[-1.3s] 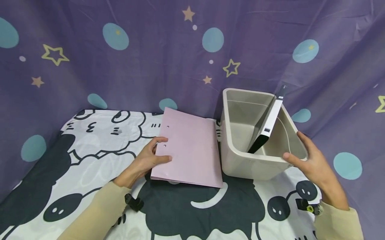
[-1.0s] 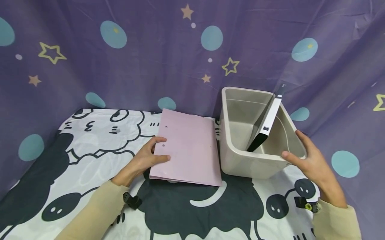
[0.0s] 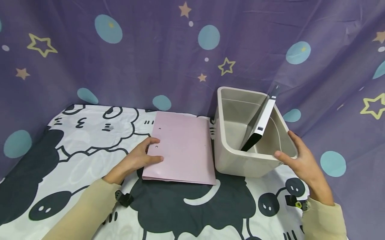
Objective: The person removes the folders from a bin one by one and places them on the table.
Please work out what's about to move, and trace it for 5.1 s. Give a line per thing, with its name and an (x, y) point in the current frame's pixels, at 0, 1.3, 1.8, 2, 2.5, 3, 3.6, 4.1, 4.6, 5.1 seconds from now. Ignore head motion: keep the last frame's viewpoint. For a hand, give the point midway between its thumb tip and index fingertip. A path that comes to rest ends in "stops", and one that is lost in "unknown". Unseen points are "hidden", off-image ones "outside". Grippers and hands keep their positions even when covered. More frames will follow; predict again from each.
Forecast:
left hand: (157, 149) (153, 151) (153, 152) (152, 152) (151, 153) (149, 153) (148, 152) (148, 150) stops

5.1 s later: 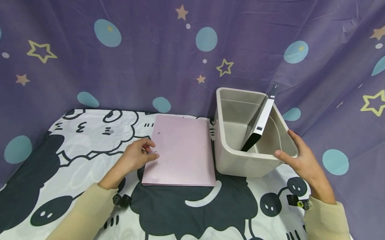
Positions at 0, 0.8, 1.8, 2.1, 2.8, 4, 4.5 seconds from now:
left hand: (151, 151) (154, 151) (157, 152) (158, 152) (164, 151) (175, 150) (180, 149)

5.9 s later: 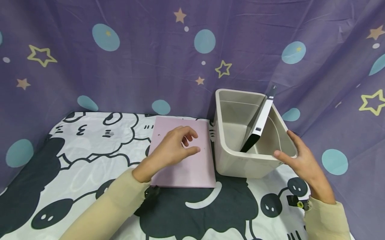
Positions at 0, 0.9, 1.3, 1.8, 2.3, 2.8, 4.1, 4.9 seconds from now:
left hand: (194, 144) (204, 143) (211, 145) (221, 142) (230, 141) (240, 138) (260, 137) (252, 133)

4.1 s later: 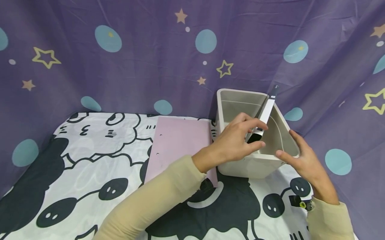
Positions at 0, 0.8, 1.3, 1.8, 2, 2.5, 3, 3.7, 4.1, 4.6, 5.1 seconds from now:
black folder with white spine: (260, 121) (256, 120) (250, 118) (244, 119) stops
left hand: (261, 137) (254, 133) (245, 129) (234, 125) (233, 125) (236, 122) (240, 121) (242, 119) (243, 117) stops

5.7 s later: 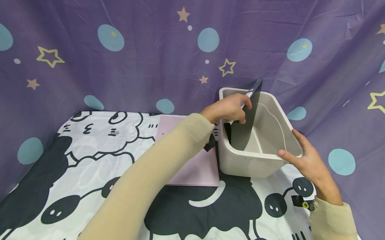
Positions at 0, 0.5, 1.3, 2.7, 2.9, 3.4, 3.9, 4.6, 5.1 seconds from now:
black folder with white spine: (244, 117) (243, 118) (242, 118) (240, 116) (240, 116) (239, 116) (239, 116) (237, 113) (235, 111)
left hand: (242, 115) (244, 115) (240, 117) (234, 112) (231, 112) (233, 111) (232, 110) (226, 106) (222, 105)

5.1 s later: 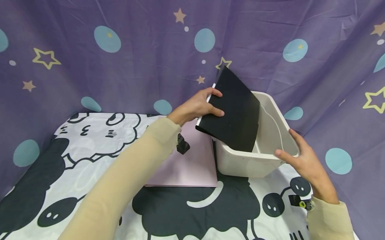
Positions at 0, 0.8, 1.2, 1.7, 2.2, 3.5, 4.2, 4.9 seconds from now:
black folder with white spine: (232, 111) (231, 110) (228, 110) (224, 111) (220, 112) (210, 113) (204, 115) (198, 117)
left hand: (219, 105) (213, 105) (211, 104) (204, 105) (199, 107) (187, 109) (179, 110) (171, 113)

